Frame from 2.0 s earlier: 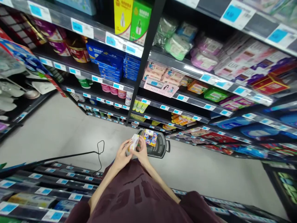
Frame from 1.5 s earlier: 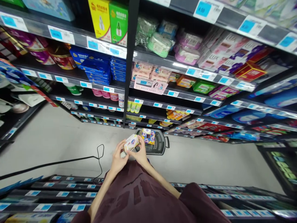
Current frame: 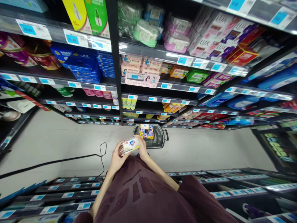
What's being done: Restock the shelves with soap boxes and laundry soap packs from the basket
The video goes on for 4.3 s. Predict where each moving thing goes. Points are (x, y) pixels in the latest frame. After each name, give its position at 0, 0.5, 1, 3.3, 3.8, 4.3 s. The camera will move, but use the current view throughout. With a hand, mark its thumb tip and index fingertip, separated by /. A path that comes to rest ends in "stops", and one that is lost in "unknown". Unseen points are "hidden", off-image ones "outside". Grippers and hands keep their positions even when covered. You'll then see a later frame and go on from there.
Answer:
white and yellow soap box: (131, 146) (130, 147) (122, 152) outside outside hidden
left hand: (129, 151)/(124, 141) (128, 153)/(124, 142) (125, 160)/(128, 149) unknown
right hand: (138, 137)/(134, 137) (136, 142)/(130, 140) (132, 145)/(123, 146) outside outside (145, 123)/(143, 121)

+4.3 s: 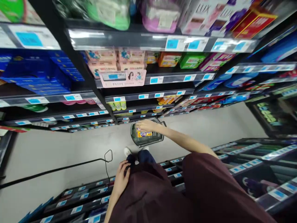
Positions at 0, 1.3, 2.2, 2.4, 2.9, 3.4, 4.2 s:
white and yellow soap box: (139, 126) (139, 139) (126, 146) (124, 152) (126, 152) (126, 154) (124, 157)
left hand: (129, 168)/(131, 165) (134, 164)/(135, 162) (123, 151)/(118, 141) (120, 155)/(117, 145) (121, 154)/(117, 145) (122, 158)/(117, 148) (123, 159)/(124, 149)
right hand: (139, 129)/(137, 128) (137, 146)/(138, 143) (127, 154)/(130, 139) (124, 161)/(128, 145) (125, 160)/(129, 143) (126, 161)/(130, 142) (126, 161)/(125, 148)

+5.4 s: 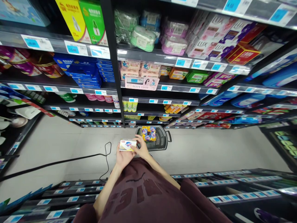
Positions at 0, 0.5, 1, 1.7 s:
right hand: (131, 147)/(135, 136) (134, 151)/(131, 146) stops

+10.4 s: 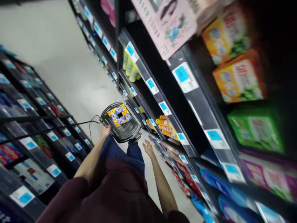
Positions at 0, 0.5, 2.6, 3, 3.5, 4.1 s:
dark plastic shopping basket: (122, 121) (123, 123) (119, 133) (118, 130) (120, 130) (119, 128)
right hand: (144, 142)/(145, 139) (136, 124)/(138, 120) (129, 132)/(132, 130) (127, 118)/(128, 118) (127, 117)/(129, 118) (131, 119)/(132, 117)

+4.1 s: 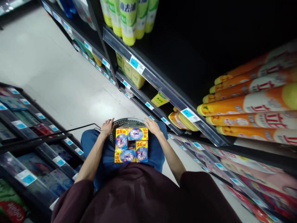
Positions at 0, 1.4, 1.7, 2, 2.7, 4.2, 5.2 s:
left hand: (116, 123)/(115, 118) (121, 133)/(123, 126) (122, 135)/(123, 127) (127, 136)/(128, 128) (127, 135)/(128, 126) (128, 146)/(128, 126) (120, 136)/(126, 124)
right hand: (145, 122)/(145, 119) (142, 138)/(141, 128) (139, 141)/(137, 127) (137, 141)/(130, 126) (140, 139)/(134, 126) (138, 143)/(138, 132) (128, 146)/(138, 132)

